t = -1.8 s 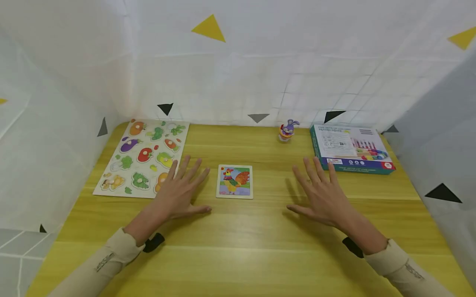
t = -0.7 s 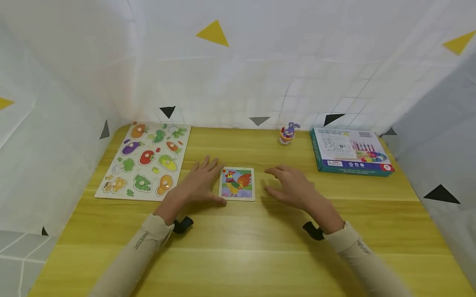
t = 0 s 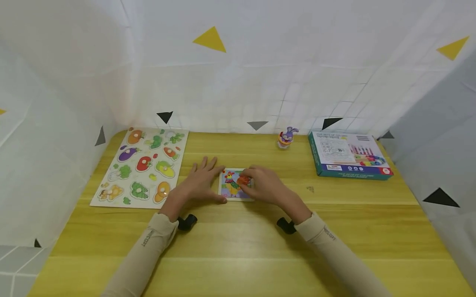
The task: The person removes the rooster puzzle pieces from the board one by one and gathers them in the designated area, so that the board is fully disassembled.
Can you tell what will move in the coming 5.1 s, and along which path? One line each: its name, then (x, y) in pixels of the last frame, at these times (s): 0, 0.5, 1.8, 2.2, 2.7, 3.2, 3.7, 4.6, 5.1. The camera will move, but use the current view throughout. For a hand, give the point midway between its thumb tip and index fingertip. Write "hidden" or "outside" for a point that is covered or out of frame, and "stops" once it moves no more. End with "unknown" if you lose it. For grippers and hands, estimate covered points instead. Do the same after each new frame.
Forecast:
rooster head puzzle piece: (228, 176) (228, 176) (228, 176) (228, 176) (227, 171) (227, 173) (225, 173) (247, 169) (260, 169)
right hand: (245, 183) (235, 174) (231, 174) (230, 174) (229, 174) (229, 172) (228, 171) (248, 170) (261, 170)

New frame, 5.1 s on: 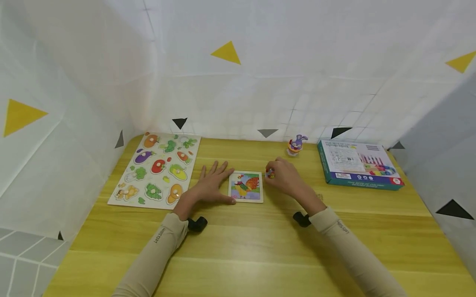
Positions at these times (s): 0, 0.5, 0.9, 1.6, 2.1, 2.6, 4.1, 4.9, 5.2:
right hand: (271, 175) (275, 176) (275, 177) (274, 178) (275, 178) (276, 175) (239, 183) stops

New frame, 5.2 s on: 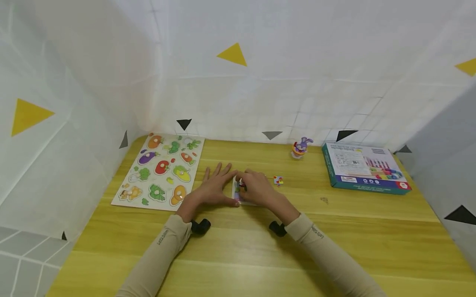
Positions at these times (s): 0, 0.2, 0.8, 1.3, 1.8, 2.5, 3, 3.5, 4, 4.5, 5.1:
green and yellow rooster chest puzzle piece: (238, 188) (238, 188) (241, 184) (243, 184) (249, 185) (264, 187) (273, 188) (279, 189) (279, 190) (279, 191) hidden
right hand: (243, 187) (242, 187) (243, 185) (244, 186) (249, 188) (265, 191) (273, 192) (280, 192) (281, 193) (282, 192) (269, 191)

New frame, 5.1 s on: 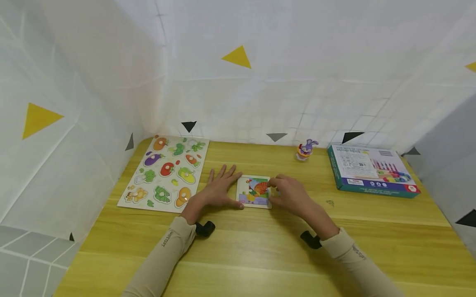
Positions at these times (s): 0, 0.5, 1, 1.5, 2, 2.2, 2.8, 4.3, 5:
purple corner puzzle piece: (244, 200) (244, 200) (244, 200) (244, 200) (244, 200) (244, 200) (244, 197) (262, 201) (278, 205)
right hand: (273, 193) (259, 195) (249, 194) (246, 198) (246, 199) (246, 198) (246, 199) (261, 202) (280, 207)

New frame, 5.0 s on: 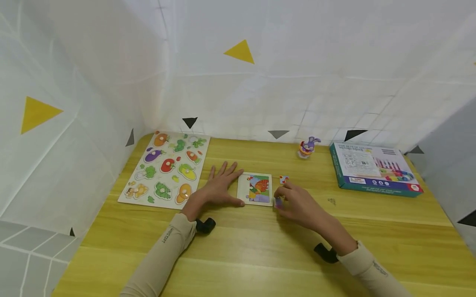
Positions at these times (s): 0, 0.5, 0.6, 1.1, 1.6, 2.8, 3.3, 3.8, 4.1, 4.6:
right hand: (281, 205) (288, 207) (288, 207) (288, 207) (287, 201) (263, 186) (258, 182) (255, 181) stops

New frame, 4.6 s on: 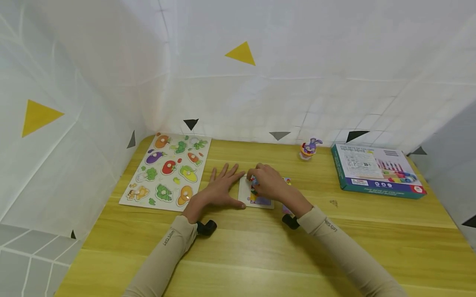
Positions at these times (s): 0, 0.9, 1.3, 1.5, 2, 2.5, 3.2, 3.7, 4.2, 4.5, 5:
blue sky puzzle piece: (254, 181) (255, 179) (261, 179) (265, 179) (279, 180) (290, 182) (301, 182) (301, 182) (300, 184) (300, 184) hidden
right hand: (256, 183) (255, 181) (260, 181) (265, 181) (279, 183) (290, 184) (301, 184) (301, 183) (299, 183) (293, 185) (282, 183)

